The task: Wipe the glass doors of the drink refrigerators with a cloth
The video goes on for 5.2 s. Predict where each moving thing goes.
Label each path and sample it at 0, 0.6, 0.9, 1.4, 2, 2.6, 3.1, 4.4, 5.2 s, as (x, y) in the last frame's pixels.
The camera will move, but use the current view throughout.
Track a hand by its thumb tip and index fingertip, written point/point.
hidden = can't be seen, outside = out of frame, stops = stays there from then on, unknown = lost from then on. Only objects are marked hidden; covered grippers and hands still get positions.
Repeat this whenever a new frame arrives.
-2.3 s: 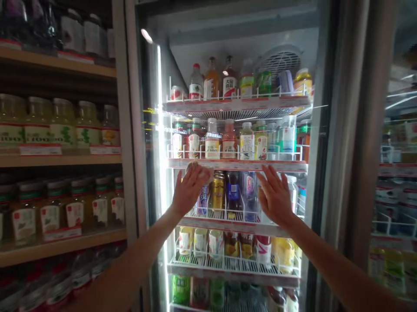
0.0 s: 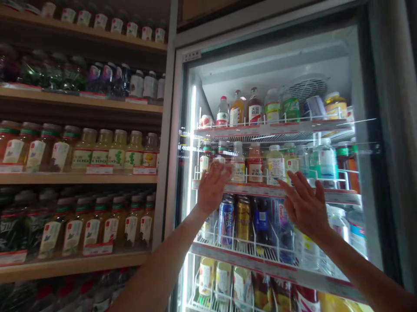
small pale cloth: (222, 169) (199, 147) (250, 151) (213, 123) (282, 126) (262, 157) (198, 180) (225, 265) (208, 220)
left hand: (220, 182)/(227, 169) (204, 158)/(205, 146) (242, 160)/(248, 148) (222, 136)/(220, 124) (285, 140)/(290, 125) (267, 170)/(271, 156) (206, 187)/(202, 174) (217, 273)/(227, 263) (208, 233)/(199, 217)
right hand: (284, 196)/(277, 179) (306, 183)/(303, 164) (311, 180)/(308, 160) (345, 177)/(345, 156) (371, 171)/(375, 147) (347, 179)/(355, 155) (317, 188)/(316, 169) (274, 217)/(271, 200) (248, 237)/(239, 219)

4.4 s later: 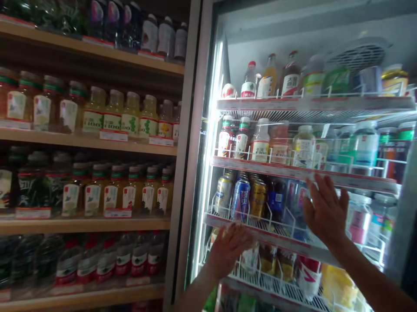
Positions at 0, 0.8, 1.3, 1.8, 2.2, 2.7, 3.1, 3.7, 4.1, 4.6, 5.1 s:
small pale cloth: (244, 237) (232, 195) (225, 192) (337, 227) (402, 249) (407, 234) (412, 227) (397, 201) outside (412, 172) outside
left hand: (236, 242)/(247, 235) (230, 207)/(224, 191) (211, 227)/(210, 210) (223, 222)/(217, 205) (226, 222)/(221, 205) unknown
right hand: (303, 197)/(305, 179) (276, 213)/(272, 195) (222, 207)/(219, 197) (321, 247)/(336, 232) (366, 254)/(397, 244) (369, 241)/(397, 227) (375, 235)/(398, 218) (362, 215)/(383, 196) (378, 207)/(406, 188) (370, 186)/(395, 164) (378, 179)/(398, 156)

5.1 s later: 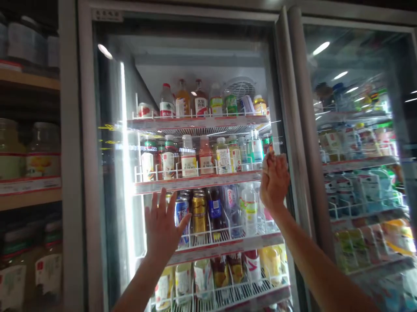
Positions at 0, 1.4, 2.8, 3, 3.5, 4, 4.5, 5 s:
small pale cloth: (273, 161) (269, 137) (232, 116) (196, 122) (160, 145) (140, 172) (147, 203) (152, 247)
left hand: (187, 212)/(175, 192) (171, 172)/(158, 155) (156, 155)/(142, 137) (155, 155)/(142, 137) (144, 167)/(128, 147) (131, 187)/(118, 166) (129, 217)/(120, 191) (125, 253)/(124, 224)
right hand: (260, 176)/(264, 159) (258, 150)/(260, 136) (222, 132)/(222, 116) (196, 139)/(192, 123) (168, 160)/(156, 144) (153, 186)/(133, 170) (160, 215)/(136, 203) (165, 253)/(140, 247)

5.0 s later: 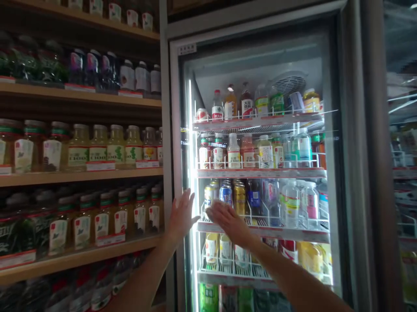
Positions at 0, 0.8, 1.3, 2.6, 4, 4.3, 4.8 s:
small pale cloth: (214, 211) (215, 190) (245, 189) (320, 206) (288, 188) (270, 193) (261, 197)
left hand: (195, 212)/(194, 193) (181, 228)/(183, 208) (219, 226)/(219, 206) (272, 224)/(272, 202) (250, 212)/(244, 193) (252, 213)/(245, 194) (238, 213)/(233, 195)
right hand: (222, 217)/(208, 208) (221, 207)/(209, 196) (247, 209)/(239, 194) (316, 219)/(316, 203) (285, 203)/(284, 188) (273, 207)/(269, 192) (264, 212)/(261, 197)

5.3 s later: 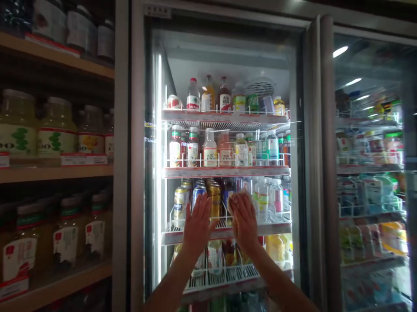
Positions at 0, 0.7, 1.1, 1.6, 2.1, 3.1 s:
small pale cloth: (237, 201) (261, 189) (239, 193) (240, 189) (237, 190) (283, 190)
left hand: (216, 216)/(211, 197) (196, 214)/(187, 196) (190, 211)/(182, 193) (189, 212)/(183, 193) (188, 214)/(184, 196) (281, 206)/(286, 195)
right hand: (239, 214)/(237, 199) (251, 204)/(253, 188) (241, 208)/(237, 193) (240, 202)/(237, 187) (237, 205)/(234, 190) (291, 189)/(295, 174)

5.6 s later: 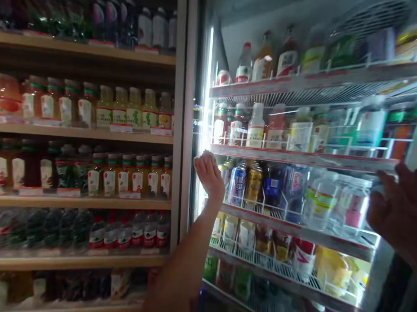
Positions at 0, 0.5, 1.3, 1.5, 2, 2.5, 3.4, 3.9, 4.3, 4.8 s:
small pale cloth: (206, 159) (229, 141) (356, 178) (264, 130) (254, 145) (310, 152) (236, 111) (209, 117) (273, 139) (303, 154)
left hand: (222, 170)/(219, 156) (245, 154)/(246, 137) (330, 186)/(356, 176) (273, 147)/(277, 131) (255, 161)/(262, 148) (300, 166)/(318, 156) (250, 119)/(247, 105) (227, 118)/(225, 105) (267, 157)/(279, 145) (291, 168)/(307, 158)

